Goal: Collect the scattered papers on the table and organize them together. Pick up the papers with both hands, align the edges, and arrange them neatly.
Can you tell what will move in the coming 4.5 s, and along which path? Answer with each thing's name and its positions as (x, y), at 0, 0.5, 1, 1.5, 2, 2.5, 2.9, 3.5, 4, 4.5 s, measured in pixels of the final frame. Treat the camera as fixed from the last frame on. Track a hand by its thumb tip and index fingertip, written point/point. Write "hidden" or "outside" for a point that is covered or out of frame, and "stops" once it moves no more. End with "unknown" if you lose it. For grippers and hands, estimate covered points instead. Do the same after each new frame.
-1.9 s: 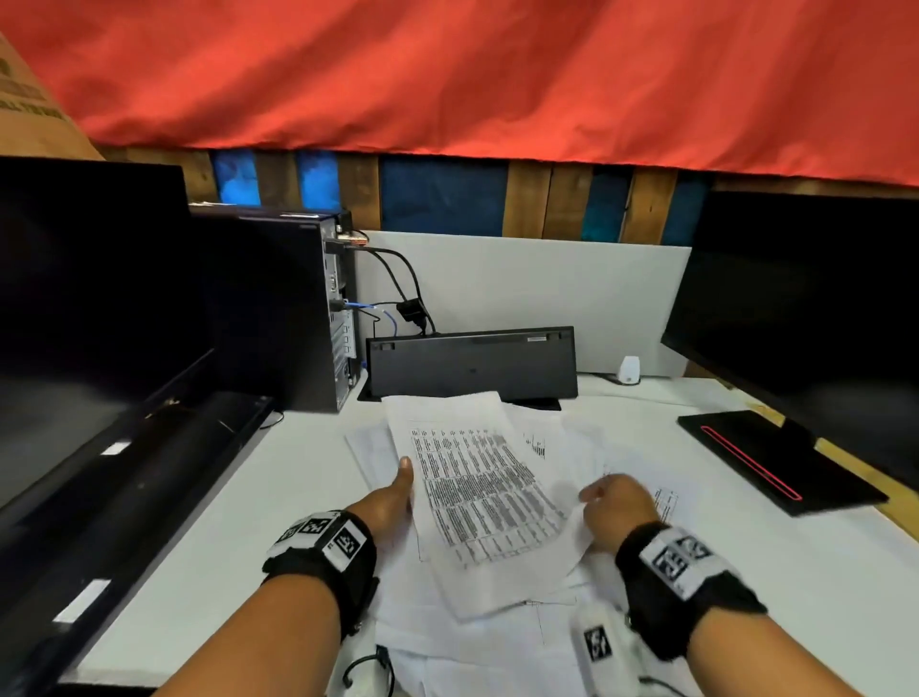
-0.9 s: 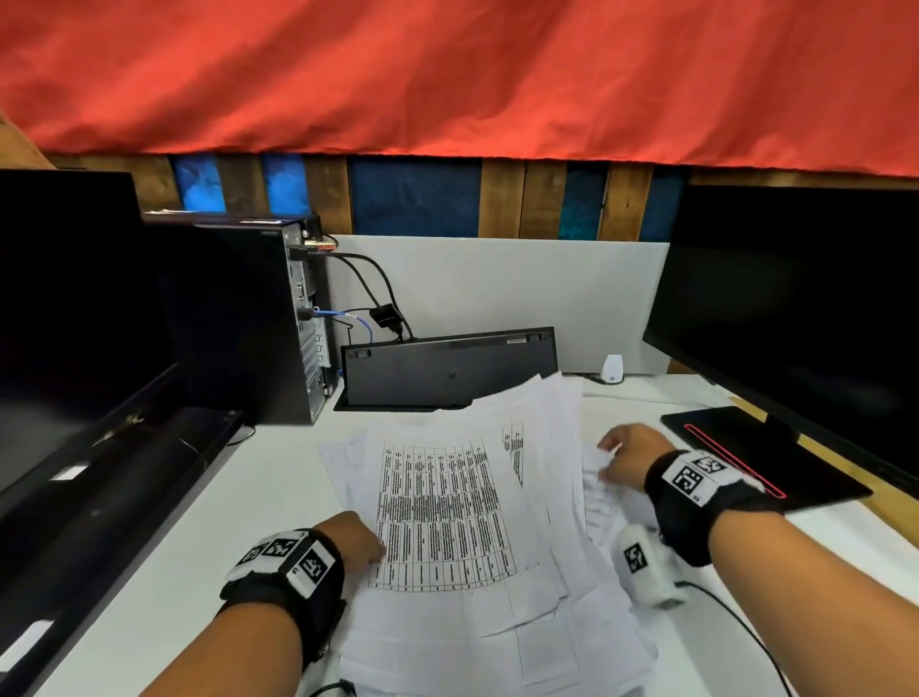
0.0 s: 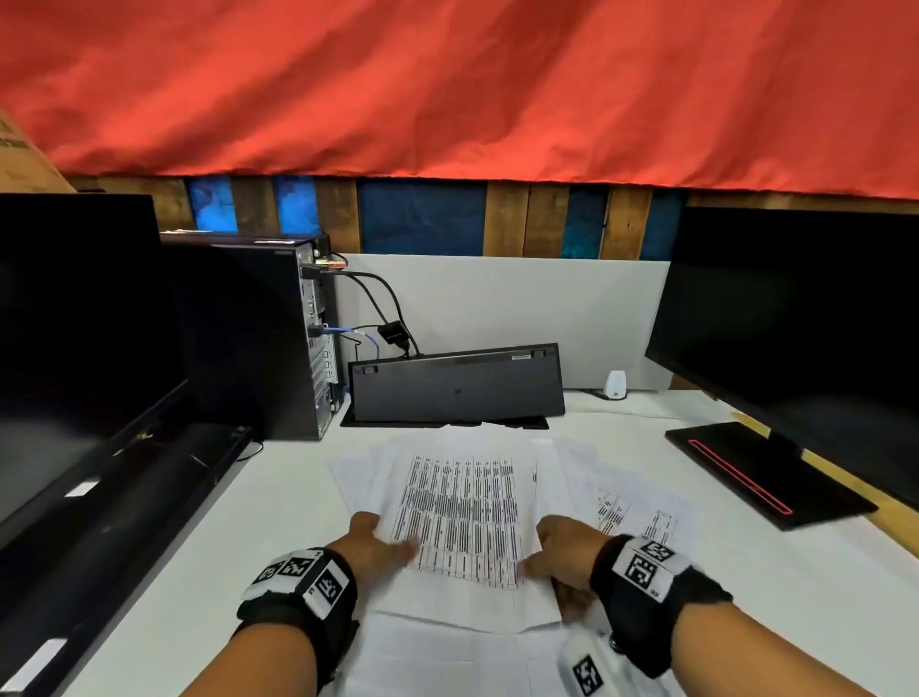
stack of white printed papers: (467, 525) (476, 520) (483, 513) (503, 463) (467, 538) (492, 482) (505, 363) (516, 422) (503, 385) (519, 330)
left hand: (424, 532)/(381, 523) (400, 534)/(357, 531) (379, 520)/(355, 528) (384, 558)/(359, 536) (399, 509)/(370, 534) (436, 505)/(431, 448) (434, 428)/(421, 386) (471, 411)/(454, 358) (435, 354)/(419, 332) (447, 433)/(444, 408)
right hand: (521, 565)/(539, 560) (602, 506)/(630, 508) (635, 426)/(636, 426) (578, 374)/(586, 359) (573, 486)/(597, 473) (553, 501)/(603, 512) (574, 413)/(574, 381) (598, 416)/(575, 363) (576, 442)/(565, 397) (572, 415)/(578, 397)

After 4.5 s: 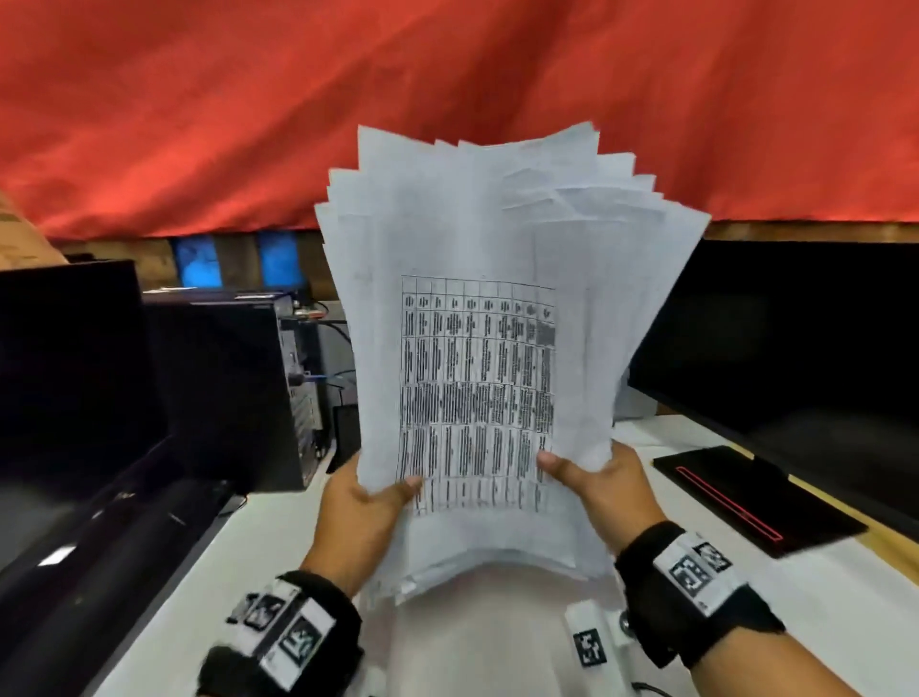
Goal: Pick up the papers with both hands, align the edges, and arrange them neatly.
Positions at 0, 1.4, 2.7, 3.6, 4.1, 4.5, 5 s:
stack of white printed papers: (485, 374) (462, 470) (451, 470) (445, 475) (437, 454) (458, 399) (462, 444)
left hand: (419, 480)/(416, 455) (373, 308)/(327, 304) (407, 444)/(393, 401) (403, 448)/(386, 405) (352, 417)/(339, 373) (394, 435)/(384, 388) (411, 400)/(388, 370)
right hand: (541, 455)/(547, 437) (526, 359)/(567, 302) (408, 376)/(453, 321) (434, 346)/(458, 284) (538, 522)/(549, 417) (518, 463)/(524, 437) (513, 403)/(540, 383)

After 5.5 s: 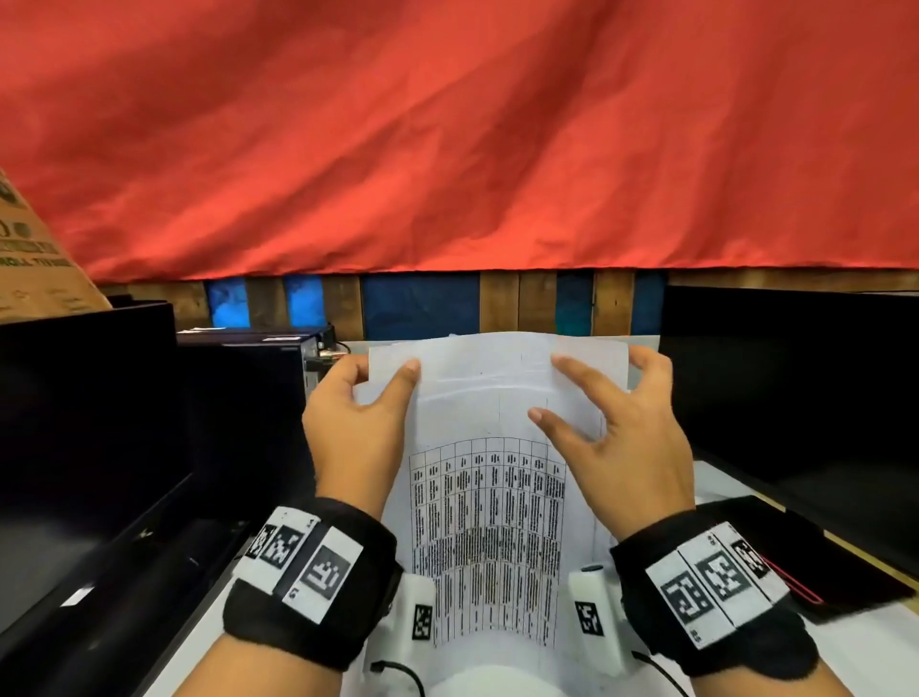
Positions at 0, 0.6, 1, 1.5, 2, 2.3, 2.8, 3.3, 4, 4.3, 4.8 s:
stack of white printed papers: (488, 510) (491, 519) (492, 521) (492, 522) (491, 525) (495, 526) (495, 523) (494, 532) (490, 544) (488, 543) (500, 491)
left hand: (411, 357)/(397, 367) (397, 344)/(387, 375) (415, 343)/(399, 368) (452, 340)/(414, 367) (382, 360)/(391, 382) (461, 337)/(408, 352) (456, 343)/(417, 382) (441, 344)/(400, 393) (377, 381)/(382, 394) (381, 370)/(393, 395) (443, 510)/(433, 479)
right hand: (537, 413)/(558, 361) (544, 414)/(577, 347) (540, 416)/(558, 378) (517, 424)/(552, 333) (529, 415)/(561, 367) (509, 429)/(536, 379) (507, 432)/(511, 378) (515, 434)/(514, 380) (527, 461)/(576, 342) (545, 545)/(533, 488) (562, 468)/(570, 438)

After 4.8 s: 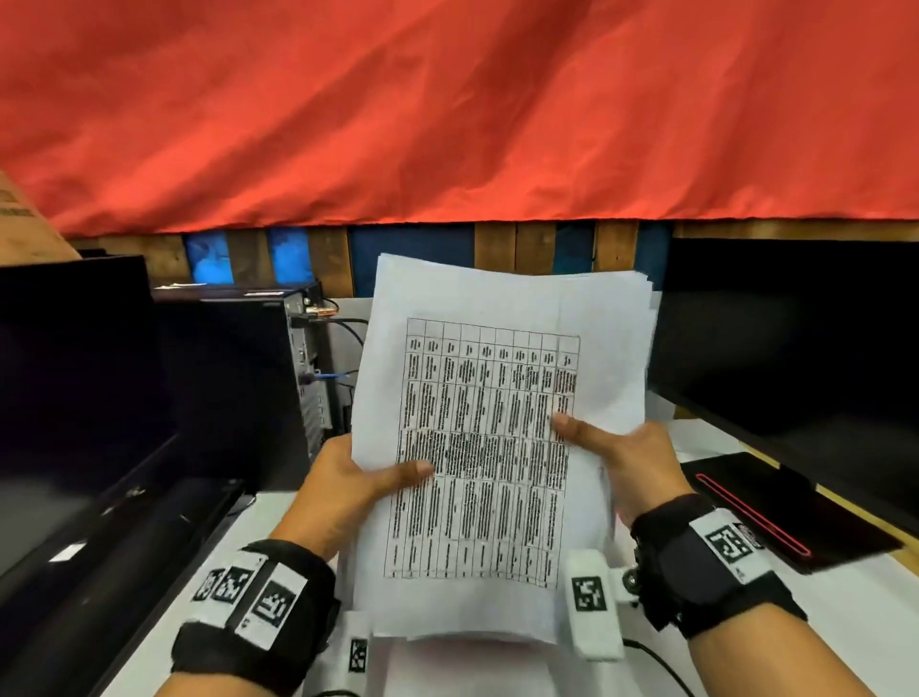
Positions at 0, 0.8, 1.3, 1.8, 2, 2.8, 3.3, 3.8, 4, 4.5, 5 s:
stack of white printed papers: (491, 448) (469, 481) (473, 479) (457, 516) (454, 518) (455, 529) (460, 520) (470, 524) (463, 514) (460, 551) (462, 580)
left hand: (431, 468)/(422, 436) (387, 483)/(368, 447) (376, 470)/(365, 441) (382, 374)/(387, 360) (373, 388)/(365, 354) (382, 416)/(356, 352) (394, 481)/(344, 426) (385, 548)/(366, 512) (368, 569)/(370, 540) (349, 564)/(341, 510) (416, 465)/(375, 369)
right hand: (556, 425)/(565, 395) (529, 489)/(543, 458) (545, 478)/(571, 433) (515, 386)/(542, 345) (517, 406)/(543, 344) (509, 429)/(535, 374) (531, 480)/(552, 445) (523, 553)/(546, 519) (528, 566)/(535, 536) (559, 528)/(571, 501) (499, 459)/(548, 364)

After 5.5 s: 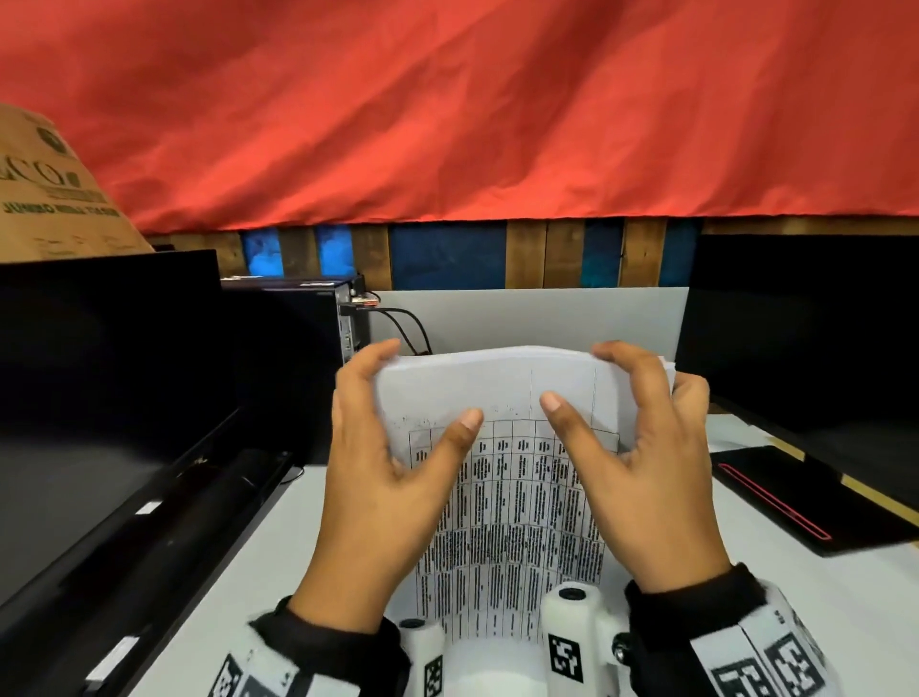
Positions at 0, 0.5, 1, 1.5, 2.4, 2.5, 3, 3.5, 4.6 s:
stack of white printed papers: (508, 510) (509, 442) (493, 360) (492, 341) (491, 354) (492, 344) (496, 335) (493, 343) (498, 355)
left hand: (474, 413)/(400, 342) (435, 427)/(436, 384) (440, 310)/(440, 324) (445, 295)/(445, 303) (445, 300)/(432, 298) (457, 293)/(428, 282) (469, 308)/(456, 295) (452, 307)/(423, 289) (452, 289)/(438, 293)
right hand: (551, 402)/(595, 346) (563, 410)/(581, 370) (530, 341)/(545, 300) (519, 308)/(535, 295) (530, 316)/(554, 291) (519, 316)/(539, 296) (519, 310)/(541, 295) (525, 319)/(540, 301) (563, 307)/(575, 309)

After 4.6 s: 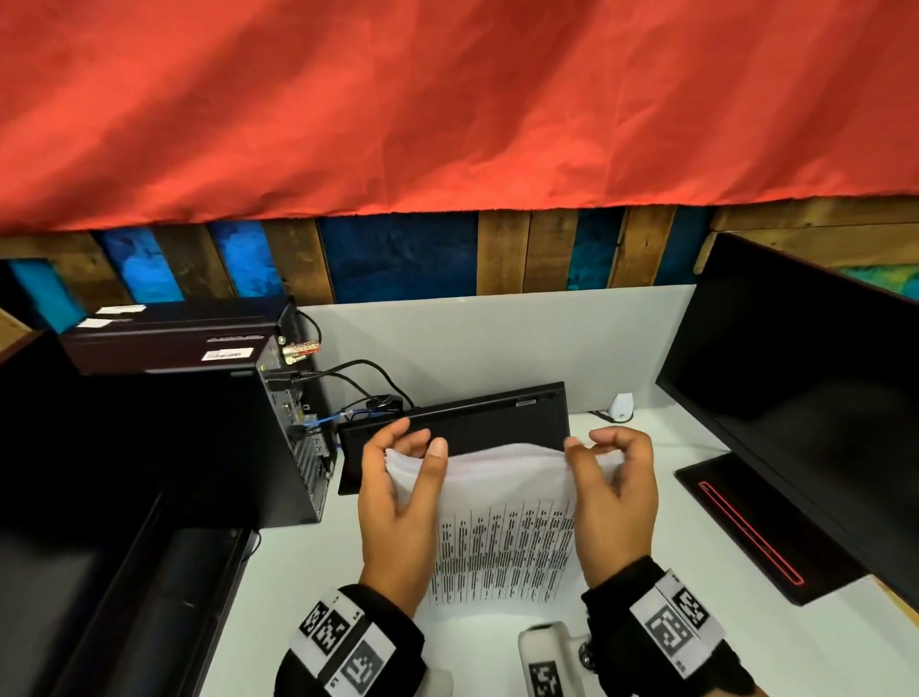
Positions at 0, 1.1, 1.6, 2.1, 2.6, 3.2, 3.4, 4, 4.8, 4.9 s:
stack of white printed papers: (503, 537) (499, 529) (501, 526) (500, 519) (494, 526) (499, 516) (497, 516) (499, 515) (483, 512) (484, 509)
left hand: (434, 445)/(409, 417) (442, 477)/(434, 438) (443, 505)/(394, 445) (432, 517)/(429, 472) (441, 487)/(382, 434) (468, 508)/(400, 435) (461, 498)/(394, 428) (433, 531)/(423, 472) (405, 423)/(398, 419) (411, 426)/(413, 425)
right hand: (579, 436)/(594, 438) (537, 482)/(557, 437) (545, 490)/(619, 428) (547, 515)/(563, 479) (538, 485)/(607, 422) (540, 490)/(579, 453) (540, 486)/(583, 454) (548, 509)/(563, 484) (536, 473)/(548, 439) (533, 472)/(543, 439)

